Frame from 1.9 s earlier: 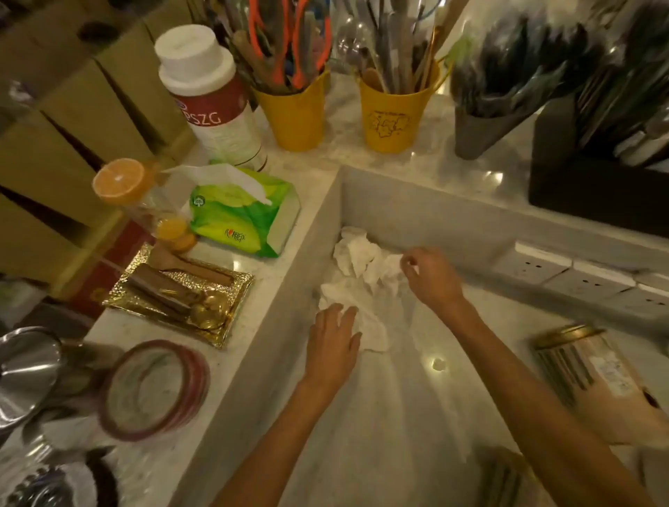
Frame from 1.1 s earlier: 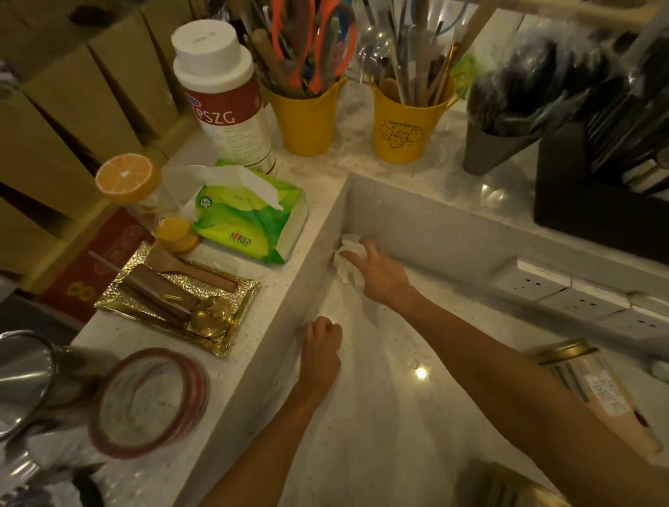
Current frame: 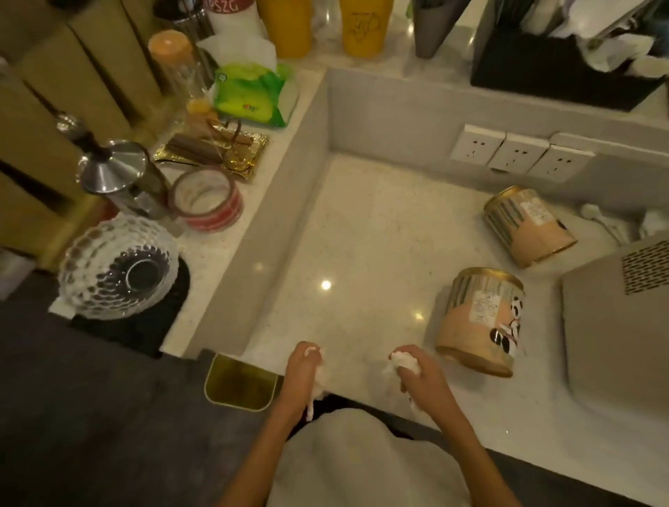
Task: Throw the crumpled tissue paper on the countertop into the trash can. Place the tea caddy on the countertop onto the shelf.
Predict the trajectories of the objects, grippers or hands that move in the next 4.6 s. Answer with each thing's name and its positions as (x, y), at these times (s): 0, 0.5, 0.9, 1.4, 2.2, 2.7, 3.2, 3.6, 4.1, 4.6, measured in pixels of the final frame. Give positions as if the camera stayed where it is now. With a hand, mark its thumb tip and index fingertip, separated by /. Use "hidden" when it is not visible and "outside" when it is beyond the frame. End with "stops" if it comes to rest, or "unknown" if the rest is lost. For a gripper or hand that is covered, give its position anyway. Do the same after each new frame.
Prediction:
crumpled white tissue: (313, 376) (254, 465) outside (161, 443) (177, 376) hidden hidden hidden hidden hidden
crumpled white tissue wad: (405, 364) (335, 414) (213, 433) (234, 374) (192, 374) hidden hidden hidden hidden hidden
wider gold panda tea caddy: (482, 320) (482, 320) (482, 320) (482, 320) (482, 320) (482, 320) (482, 320) (482, 320) (473, 311) (322, 448)
left hand: (329, 354)/(332, 351) (250, 457)/(251, 436) (137, 494)/(156, 482) (220, 380)/(227, 371) (192, 395)/(197, 392) (303, 466)/(310, 446) (439, 409)/(441, 388) (484, 312)/(443, 292) (529, 339)/(478, 290) outside/(330, 501)
right hand: (403, 366)/(394, 358) (334, 413)/(329, 395) (222, 435)/(213, 418) (241, 374)/(237, 365) (226, 391)/(233, 385) (372, 471)/(369, 466) (558, 502)/(555, 488) (553, 298)/(549, 296) (529, 272)/(519, 273) (337, 403)/(305, 396)

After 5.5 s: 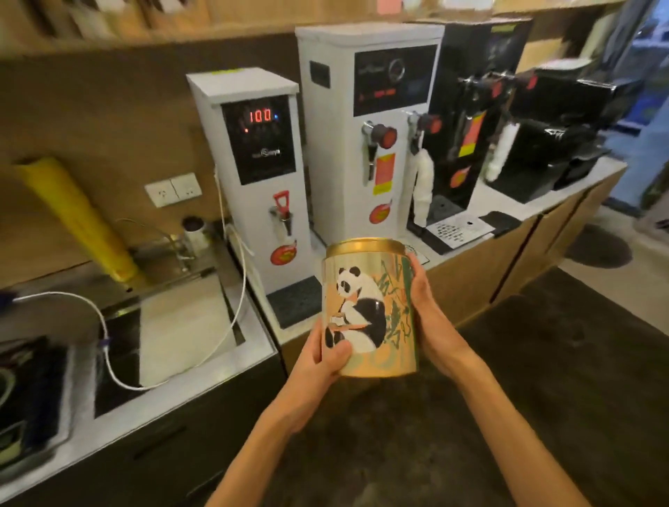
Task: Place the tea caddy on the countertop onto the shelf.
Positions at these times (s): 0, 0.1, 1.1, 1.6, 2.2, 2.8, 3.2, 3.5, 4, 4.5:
wider gold panda tea caddy: (368, 308) (353, 259) outside outside outside outside outside outside outside hidden
left hand: (360, 344)/(346, 310) (347, 291)/(330, 264) outside outside (246, 2)/(224, 12) (240, 6)/(222, 22) (239, 5)/(223, 21) (238, 12)/(223, 19) outside (513, 221)/(500, 223)
right hand: (416, 276)/(405, 250) (398, 235)/(387, 212) outside outside outside outside (241, 1)/outside (240, 2)/outside outside (562, 216)/(557, 227)

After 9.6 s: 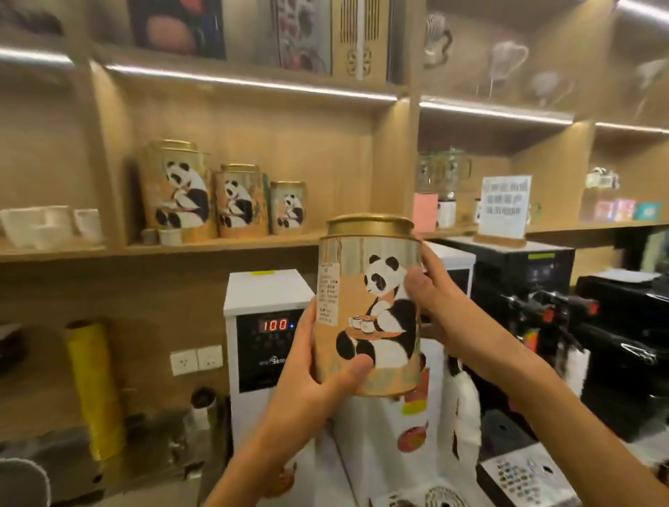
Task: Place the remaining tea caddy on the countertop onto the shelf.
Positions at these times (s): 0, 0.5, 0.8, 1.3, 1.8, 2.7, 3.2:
slimmer gold panda tea caddy: (369, 305) (356, 186) (337, 180) (336, 200) (327, 208) stops
left hand: (375, 361)/(332, 289) (368, 213)/(348, 172) (344, 199)/(328, 189) (340, 213)/(325, 206) (330, 222)/(316, 217) stops
right hand: (396, 270)/(400, 232) (372, 209)/(380, 152) (347, 196)/(346, 171) (342, 214)/(342, 197) (334, 222)/(333, 208) (330, 220)/(331, 208) (332, 220)/(331, 214)

